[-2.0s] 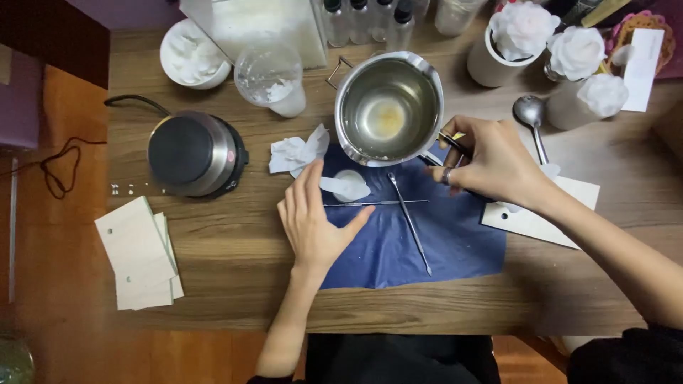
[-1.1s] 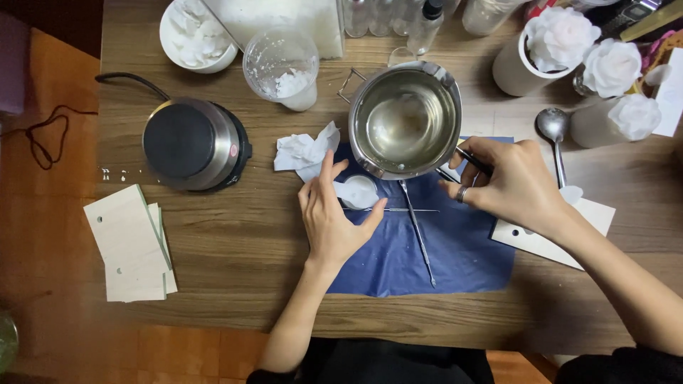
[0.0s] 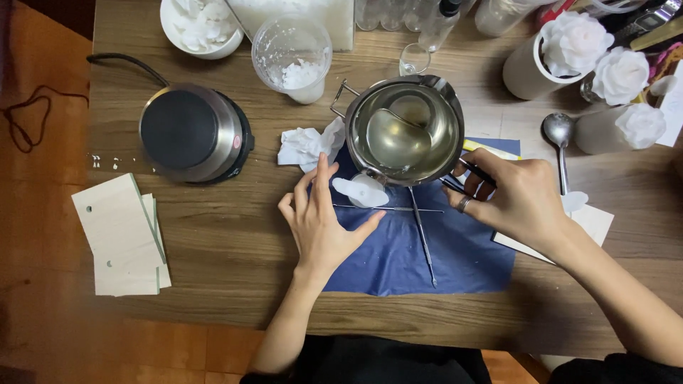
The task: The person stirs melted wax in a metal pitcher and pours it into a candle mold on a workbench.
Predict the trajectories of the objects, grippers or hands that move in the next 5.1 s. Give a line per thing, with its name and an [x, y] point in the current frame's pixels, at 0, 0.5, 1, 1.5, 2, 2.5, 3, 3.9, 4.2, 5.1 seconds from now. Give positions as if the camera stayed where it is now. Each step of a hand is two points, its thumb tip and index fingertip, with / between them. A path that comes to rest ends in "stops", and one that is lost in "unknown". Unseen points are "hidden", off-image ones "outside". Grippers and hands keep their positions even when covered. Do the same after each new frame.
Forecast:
left hand: [385, 211]/[322, 157] [373, 208]/[313, 156] [343, 194]/[307, 156] [340, 192]/[306, 156] stops
right hand: [449, 191]/[463, 168] [448, 190]/[469, 171] [449, 187]/[467, 171] [448, 185]/[469, 174] [446, 185]/[467, 172] [446, 183]/[468, 177] [445, 183]/[470, 180] [449, 182]/[470, 177] [450, 179]/[473, 181] [444, 180]/[466, 177]

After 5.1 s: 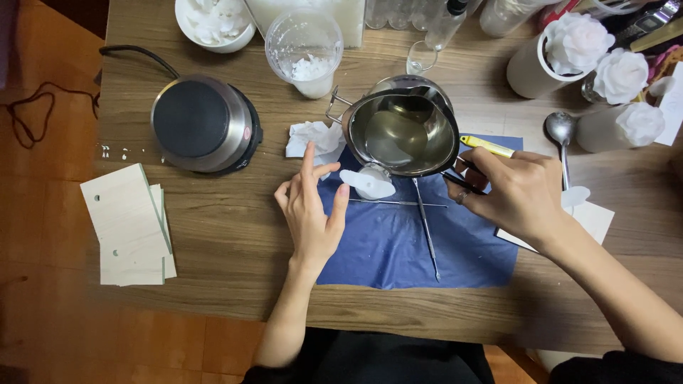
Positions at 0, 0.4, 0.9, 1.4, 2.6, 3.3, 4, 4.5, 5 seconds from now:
steel melting pitcher with black handle: [401, 128] [401, 128] [402, 128] [404, 125] [412, 118] [426, 116] [427, 127] [425, 100] [408, 105]
left hand: [345, 183]/[314, 146] [346, 183]/[313, 146] [347, 184]/[316, 147] [348, 184]/[317, 147] [349, 185]/[315, 146] [347, 184]/[313, 145] [344, 180]/[311, 142] [325, 198]/[297, 169] [449, 218]/[460, 208]
right hand: [450, 174]/[471, 171] [449, 175]/[472, 168] [451, 172]/[473, 171] [451, 173]/[472, 166] [451, 180]/[468, 165] [459, 191]/[471, 173] [469, 196]/[479, 178] [437, 188]/[450, 169] [441, 178]/[425, 173]

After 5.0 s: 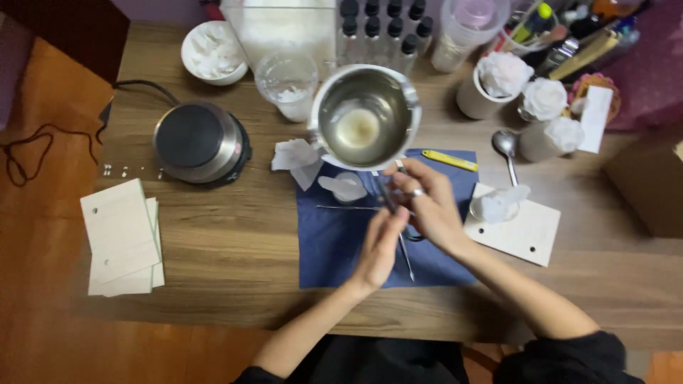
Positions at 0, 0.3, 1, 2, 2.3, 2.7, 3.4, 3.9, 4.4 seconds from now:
steel melting pitcher with black handle: [365, 117] [327, 126] [288, 139] [290, 149] [290, 150] [286, 151] [290, 155] [294, 155] [296, 153]
white wax-coated wick stick: hidden [417, 172] [417, 172] [412, 167] [408, 161] [417, 150] [413, 66] [374, 78] [367, 75]
left hand: [404, 207]/[416, 203] [374, 214]/[379, 205] [304, 235]/[324, 237] [300, 241]/[318, 249] [301, 240]/[318, 249] [299, 243]/[316, 251] [299, 248]/[317, 255] [301, 245]/[319, 253] [301, 242]/[319, 250]
right hand: [396, 176]/[384, 174] [364, 189]/[345, 183] [411, 246]/[406, 246] [422, 175]/[412, 171] [405, 161]/[411, 160] [421, 147]/[409, 140] [400, 78]/[393, 75] [372, 92]/[379, 87] [370, 104]/[382, 82]

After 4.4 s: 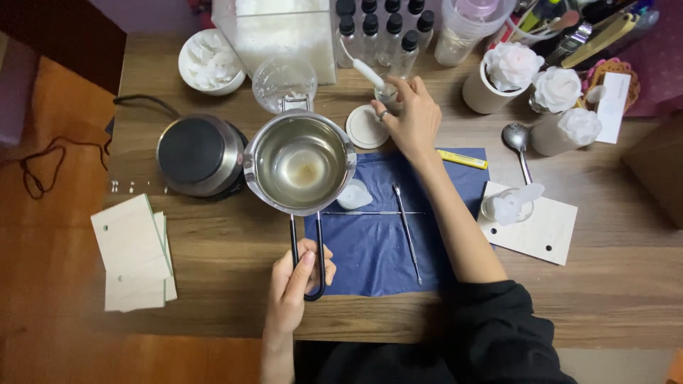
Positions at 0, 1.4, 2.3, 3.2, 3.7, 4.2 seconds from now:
steel melting pitcher with black handle: [300, 162] [315, 156] [347, 160] stops
thin metal stirring spatula: [408, 233] [505, 212] [399, 167] [411, 151] [411, 149] [404, 152]
left hand: [310, 253]/[329, 260] [324, 252]/[341, 259] [349, 255]/[363, 264] stops
right hand: [374, 103]/[386, 79] [491, 211]/[500, 222] [388, 162]/[392, 170] [404, 139]/[409, 153] [410, 137]/[411, 148] [404, 143]/[402, 152]

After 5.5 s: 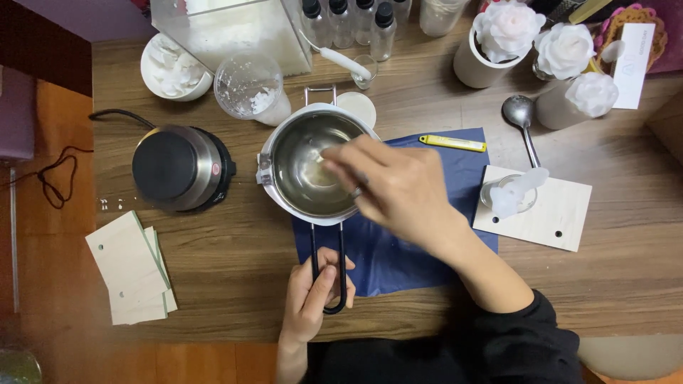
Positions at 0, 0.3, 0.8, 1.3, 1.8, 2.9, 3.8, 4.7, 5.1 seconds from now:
thin metal stirring spatula: [344, 167] [358, 175] [357, 178] [354, 176] [356, 175] [341, 191] [347, 182] [353, 175] [363, 166]
right hand: [330, 164]/[329, 158] [351, 168]/[362, 179] [354, 171]/[371, 187] [352, 173]/[368, 189] [351, 173]/[364, 185] [331, 189]/[336, 188] [335, 184]/[339, 182] [341, 175]/[351, 182] [356, 164]/[369, 181]

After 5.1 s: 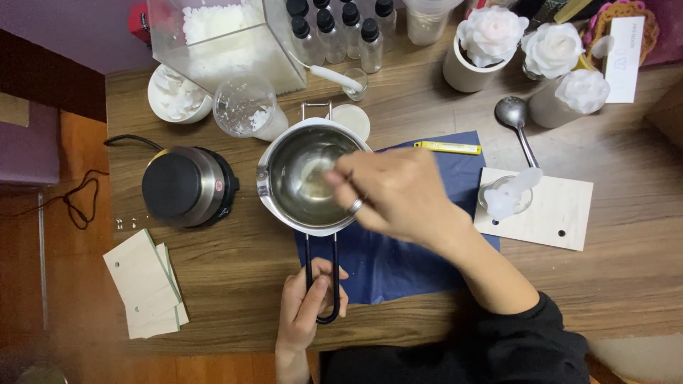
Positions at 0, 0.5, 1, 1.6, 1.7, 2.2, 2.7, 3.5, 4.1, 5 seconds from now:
steel melting pitcher with black handle: [317, 176] [297, 177] [298, 178] [296, 178] [294, 180] [291, 179] [282, 178] [296, 177] [346, 148] [380, 120]
thin metal stirring spatula: [344, 177] [359, 170] [363, 164] [341, 201] [349, 208] [432, 216] [392, 228] [389, 235] [384, 235] [376, 235]
left hand: [324, 278]/[345, 280] [310, 277]/[333, 279] [311, 279]/[334, 281] [308, 280]/[332, 281] [306, 282]/[329, 283] [303, 279]/[326, 280] [295, 280]/[320, 283] [309, 281]/[332, 286] [373, 256]/[387, 249] [320, 230]/[296, 227]
right hand: [336, 175]/[352, 190] [356, 164]/[349, 172] [347, 154]/[348, 158] [325, 199]/[337, 202] [339, 209]/[334, 201] [424, 237]/[409, 194] [388, 247]/[391, 238] [401, 258]/[388, 245] [366, 239]/[343, 225] [411, 190]/[388, 189]

